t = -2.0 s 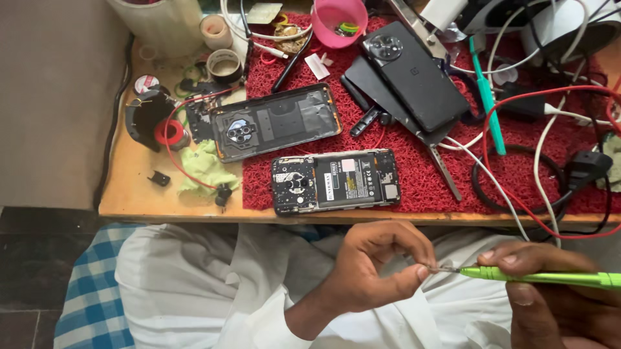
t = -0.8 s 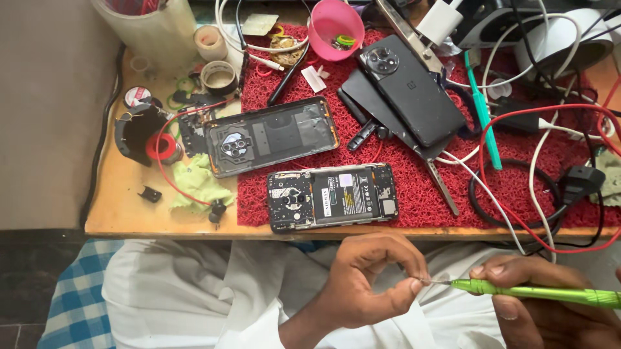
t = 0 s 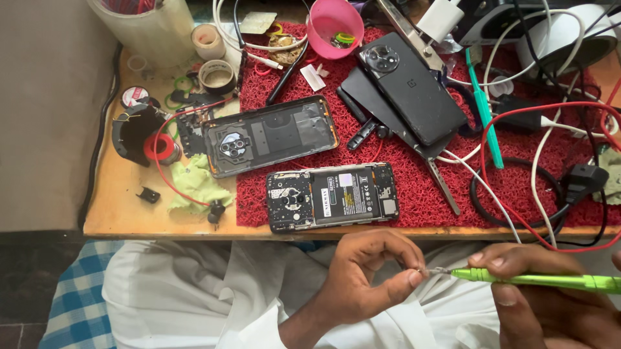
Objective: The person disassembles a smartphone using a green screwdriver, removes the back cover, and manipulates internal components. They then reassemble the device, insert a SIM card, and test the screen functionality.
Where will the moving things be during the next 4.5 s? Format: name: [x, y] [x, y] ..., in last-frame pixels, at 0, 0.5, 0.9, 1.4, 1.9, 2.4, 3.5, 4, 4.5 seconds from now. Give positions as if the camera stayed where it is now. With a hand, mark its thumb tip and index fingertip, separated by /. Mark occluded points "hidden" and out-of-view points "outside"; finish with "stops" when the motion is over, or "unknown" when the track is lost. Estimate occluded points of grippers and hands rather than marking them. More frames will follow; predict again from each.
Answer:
green screwdriver: [532, 280] [521, 258] [489, 210] [496, 208] [501, 219] [494, 217] [462, 231] [457, 234] [457, 235]
left hand: [415, 278]/[414, 269] [410, 265]/[411, 257] [395, 228]/[392, 223] [391, 229]/[373, 205] [395, 228]/[381, 207] [400, 225]/[392, 205] [376, 230]/[374, 218] stops
right hand: [503, 280]/[505, 266] [494, 260]/[525, 230] [469, 220]/[541, 183] [471, 216]/[542, 176] [466, 223]/[549, 173] [462, 220]/[541, 180] [445, 234]/[503, 217] [439, 237]/[489, 234] [438, 238]/[489, 235]

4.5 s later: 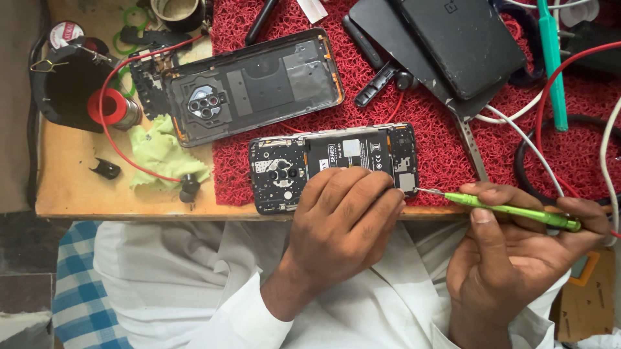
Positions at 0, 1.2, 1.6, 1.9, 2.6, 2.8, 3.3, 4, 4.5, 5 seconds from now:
green screwdriver: [505, 208] [491, 194] [481, 201] [486, 199] [487, 210] [501, 187] [488, 203] [483, 200] [460, 201] [497, 181]
left hand: [401, 204]/[397, 191] [394, 214]/[397, 193] [392, 214]/[404, 193] [395, 214]/[406, 190] [397, 215]/[407, 191] [392, 217]/[405, 193] [396, 215]/[407, 192] [393, 215]/[407, 191] [393, 214]/[408, 187] [404, 211]/[417, 184]
right hand: [478, 211]/[551, 211] [453, 197]/[516, 165] [456, 200]/[509, 177] [455, 206]/[486, 184] [434, 200]/[511, 175] [436, 187]/[537, 149] [464, 203]/[474, 177] [455, 212]/[486, 177] [458, 202]/[454, 194] [474, 189]/[506, 163]

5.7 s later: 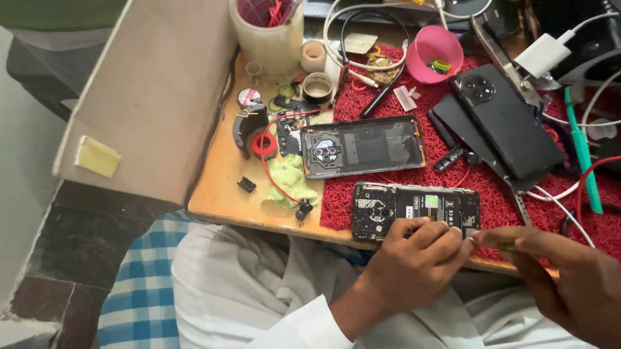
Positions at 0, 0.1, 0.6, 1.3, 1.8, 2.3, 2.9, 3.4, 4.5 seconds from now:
green screwdriver: [508, 246] [504, 249] [547, 233] outside outside hidden hidden hidden hidden
black phone back cover: [364, 146] [364, 146] [364, 146] [364, 146] [364, 146] [364, 146] [354, 148] [396, 133] [493, 160]
left hand: [458, 261]/[470, 239] [458, 258]/[469, 238] [457, 263]/[471, 244] [453, 259]/[480, 236] [459, 263]/[484, 241] [465, 271]/[483, 247] [449, 271]/[471, 247] [450, 272]/[470, 249] [302, 268]/[289, 251]
right hand: [514, 256]/[516, 239] [513, 257]/[521, 234] [531, 238]/[526, 221] outside outside [459, 206]/[449, 175] [400, 160]/[391, 105] [441, 154]/[437, 136] [530, 207]/[527, 198]

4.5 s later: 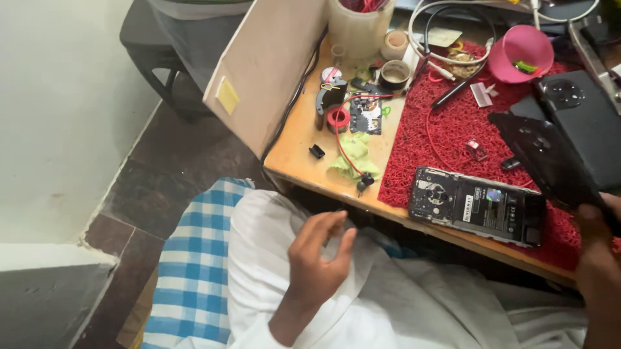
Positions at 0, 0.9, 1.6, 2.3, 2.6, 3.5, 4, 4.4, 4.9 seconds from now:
black phone back cover: [551, 165] [513, 189] [478, 206] [461, 207] [464, 204] [471, 203] [471, 203] [479, 209] [511, 194]
left hand: [349, 232]/[340, 214] [367, 215]/[363, 205] [275, 207]/[273, 196] [408, 227]/[394, 186] [412, 230]/[395, 186] [413, 228]/[388, 174] [439, 227]/[422, 145] [436, 234]/[459, 151] [425, 231]/[436, 137]
right hand: [583, 215]/[581, 207] [556, 221]/[556, 208] [486, 248]/[509, 209] [471, 249]/[483, 206] [470, 245]/[485, 203] [439, 285]/[503, 215] [553, 313]/outside [489, 250]/[512, 185] [542, 228]/[567, 176]

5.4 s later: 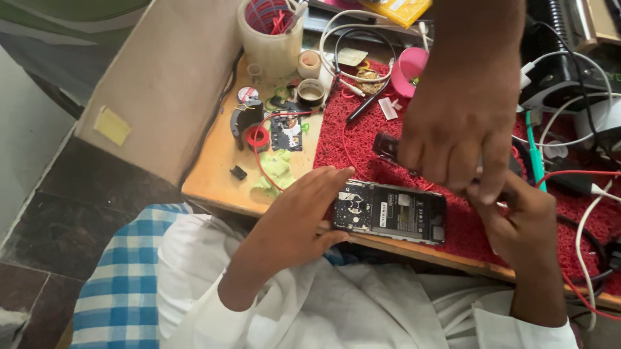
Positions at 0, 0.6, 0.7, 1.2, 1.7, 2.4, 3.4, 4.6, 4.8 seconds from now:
black phone back cover: [408, 155] hidden hidden hidden outside [365, 103] [457, 221] [464, 224] [465, 227]
left hand: [346, 240]/[349, 167] [350, 241]/[345, 167] [348, 244]/[344, 171] [352, 175]/[342, 106] outside [338, 120]/[359, 92] [380, 264]/[386, 234] [381, 242]/[394, 227] [379, 241]/[391, 228]
right hand: [470, 190]/[475, 177] [468, 186]/[462, 178] [467, 189]/[462, 180] [452, 187]/[454, 180] [453, 191]/[453, 183] [467, 188]/[467, 179] [565, 242]/[499, 168] [512, 238]/[533, 168] [503, 249]/[532, 167]

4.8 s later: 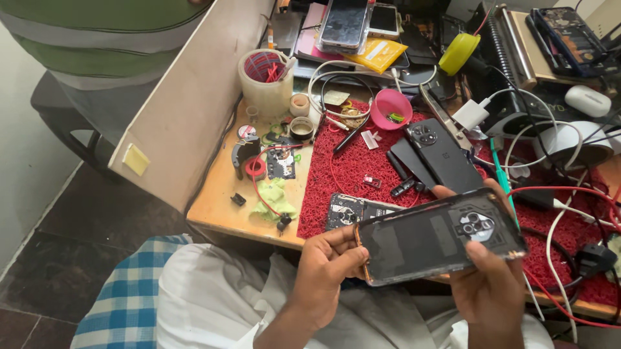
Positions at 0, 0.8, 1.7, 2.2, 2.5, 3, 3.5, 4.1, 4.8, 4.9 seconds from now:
black phone back cover: [440, 238] [353, 181] [393, 231] [394, 233] [395, 233] [405, 236] [474, 205] [400, 220] [367, 221] [368, 222]
left hand: [366, 250]/[376, 239] [321, 232]/[327, 216] [364, 254]/[372, 273] [365, 255]/[373, 275] [365, 256]/[372, 276] [374, 260]/[382, 282] [302, 218]/[319, 208] [338, 240]/[322, 197] [345, 245]/[325, 188] [349, 238]/[326, 186]
right hand: [464, 246]/[481, 181] [592, 236]/[468, 177] [432, 230]/[402, 239] [436, 230]/[409, 241] [436, 232]/[410, 250] [456, 234]/[389, 229] [526, 221]/[461, 185] [400, 256]/[401, 207] [375, 258]/[365, 215] [373, 257]/[371, 204]

